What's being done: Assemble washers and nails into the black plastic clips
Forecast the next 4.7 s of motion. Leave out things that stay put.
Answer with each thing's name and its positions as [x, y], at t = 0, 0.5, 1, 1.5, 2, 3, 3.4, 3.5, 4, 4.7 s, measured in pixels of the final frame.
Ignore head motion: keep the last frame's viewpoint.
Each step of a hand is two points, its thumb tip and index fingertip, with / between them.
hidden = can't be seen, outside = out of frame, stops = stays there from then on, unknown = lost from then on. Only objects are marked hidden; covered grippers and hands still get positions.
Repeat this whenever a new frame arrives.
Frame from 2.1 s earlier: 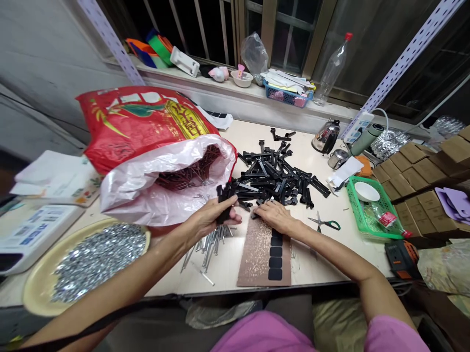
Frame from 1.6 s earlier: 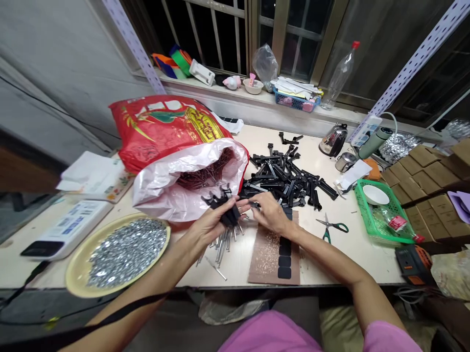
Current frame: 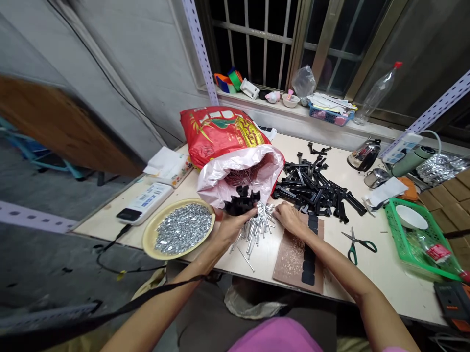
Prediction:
bunch of black plastic clips: [242, 201] [234, 201] [249, 208] [250, 212] [243, 214] [257, 217] [243, 220] [240, 212] [243, 206] [250, 204]
left hand: [257, 209]/[250, 201] [252, 208]/[248, 206] [260, 217]/[254, 211] [262, 218]/[254, 213] [259, 224]/[258, 219] [263, 226]/[257, 221] [255, 222]/[245, 218] [253, 220]/[243, 216] [254, 213]/[248, 211] [258, 213]/[254, 213]
right hand: [275, 209]/[274, 213] [288, 216]/[277, 199] [280, 187]/[279, 176] [268, 206]/[258, 204] [272, 215]/[272, 220] [268, 190]/[265, 189] [273, 190]/[269, 193] [273, 201]/[274, 209] [283, 198]/[280, 200] [269, 180]/[266, 179]

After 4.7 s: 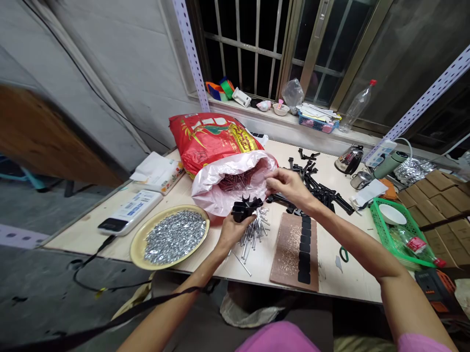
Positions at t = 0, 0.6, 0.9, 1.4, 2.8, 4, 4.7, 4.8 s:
bunch of black plastic clips: [246, 207] [248, 205] [249, 207] [245, 210] [252, 210] [261, 207] [254, 201] [256, 202]
left hand: [255, 215]/[250, 216] [257, 213]/[251, 211] [261, 214]/[256, 211] [259, 214]/[254, 209] [262, 216]/[254, 213] [268, 216]/[262, 213] [268, 209]/[264, 211] [272, 211]/[268, 211]
right hand: [266, 183]/[262, 182] [261, 195]/[263, 199] [254, 201]/[256, 202] [250, 200]/[243, 199] [259, 197]/[255, 189] [275, 190]/[276, 189] [270, 200]/[270, 195] [265, 207]/[262, 207]

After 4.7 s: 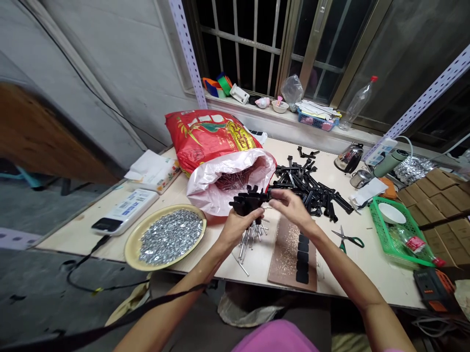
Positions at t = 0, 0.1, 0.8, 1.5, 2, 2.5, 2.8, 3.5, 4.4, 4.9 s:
bunch of black plastic clips: [250, 200] [252, 202] [254, 209] [254, 209] [247, 218] stops
silver nail: hidden hidden hidden hidden [264, 225] [243, 223] [222, 225] [197, 218] [224, 222] [232, 221]
left hand: [265, 209]/[261, 210] [269, 210]/[266, 210] [269, 220]/[263, 215] [261, 219]/[255, 219] [183, 224]/[186, 226] [180, 225]/[184, 230] [179, 223]/[179, 228] [188, 215]/[187, 220] [221, 221]/[218, 220] [230, 220]/[226, 220]
right hand: [267, 199]/[267, 194] [262, 207]/[259, 206] [259, 205]/[259, 199] [263, 236]/[265, 242] [266, 225]/[258, 226] [250, 226]/[242, 225] [229, 228]/[220, 229] [209, 223]/[193, 219] [230, 223]/[231, 223] [235, 222]/[239, 223]

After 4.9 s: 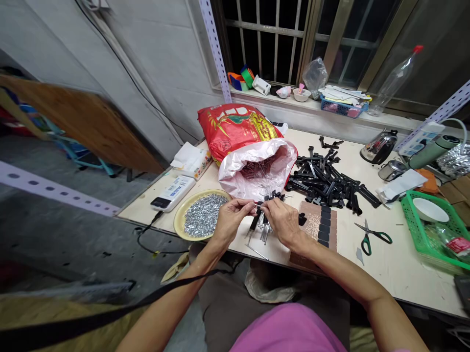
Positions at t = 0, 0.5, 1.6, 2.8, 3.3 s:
silver nail: [258, 205] [259, 207] [280, 207] hidden hidden
left hand: [257, 203]/[253, 204] [259, 206]/[254, 206] [278, 204]/[274, 205] [293, 255]/[302, 237] [292, 254]/[302, 236]
right hand: [261, 207]/[263, 209] [262, 210]/[262, 209] [286, 209]/[284, 210] [331, 235]/[333, 245] [332, 229]/[328, 236]

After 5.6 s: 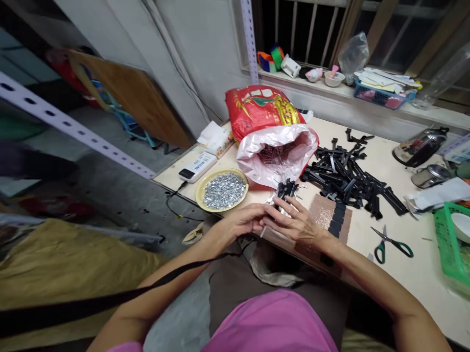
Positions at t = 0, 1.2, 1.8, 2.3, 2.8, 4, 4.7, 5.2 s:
silver nail: [269, 203] [240, 182] [237, 181] [256, 186] [279, 191] [290, 206] [338, 221] hidden
left hand: [277, 210]/[269, 216] [228, 179]/[227, 184] [230, 177]/[230, 181] [255, 184]/[253, 184] [282, 192]/[274, 192] [296, 206]/[286, 204] [326, 223]/[323, 210] [318, 233]/[320, 215]
right hand: [275, 225]/[263, 225] [246, 189]/[239, 185] [245, 190]/[234, 182] [260, 190]/[263, 192] [279, 195]/[280, 197] [290, 207]/[290, 208] [343, 225]/[338, 223] [340, 233]/[332, 237]

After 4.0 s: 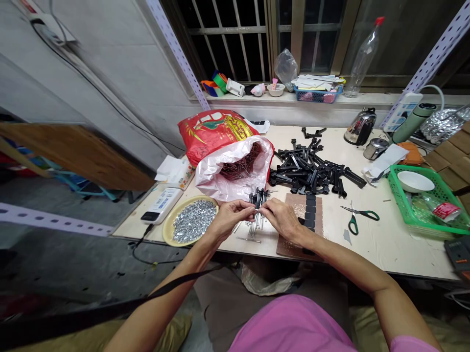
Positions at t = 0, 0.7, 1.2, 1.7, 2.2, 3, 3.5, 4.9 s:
silver nail: [257, 210] [310, 209] hidden hidden hidden hidden hidden hidden
left hand: [258, 208]/[253, 209] [297, 214]/[293, 204] [296, 226]/[295, 209] [290, 223]/[291, 208] [293, 224]/[294, 208] [253, 210]/[254, 209] [193, 215]/[196, 214] [192, 204]/[191, 207]
right hand: [258, 211]/[260, 212] [314, 210]/[311, 211] [315, 219]/[311, 225] [312, 232]/[312, 236] [313, 224]/[314, 229] [293, 290]/[287, 291] [254, 225]/[248, 225] [208, 210]/[197, 207]

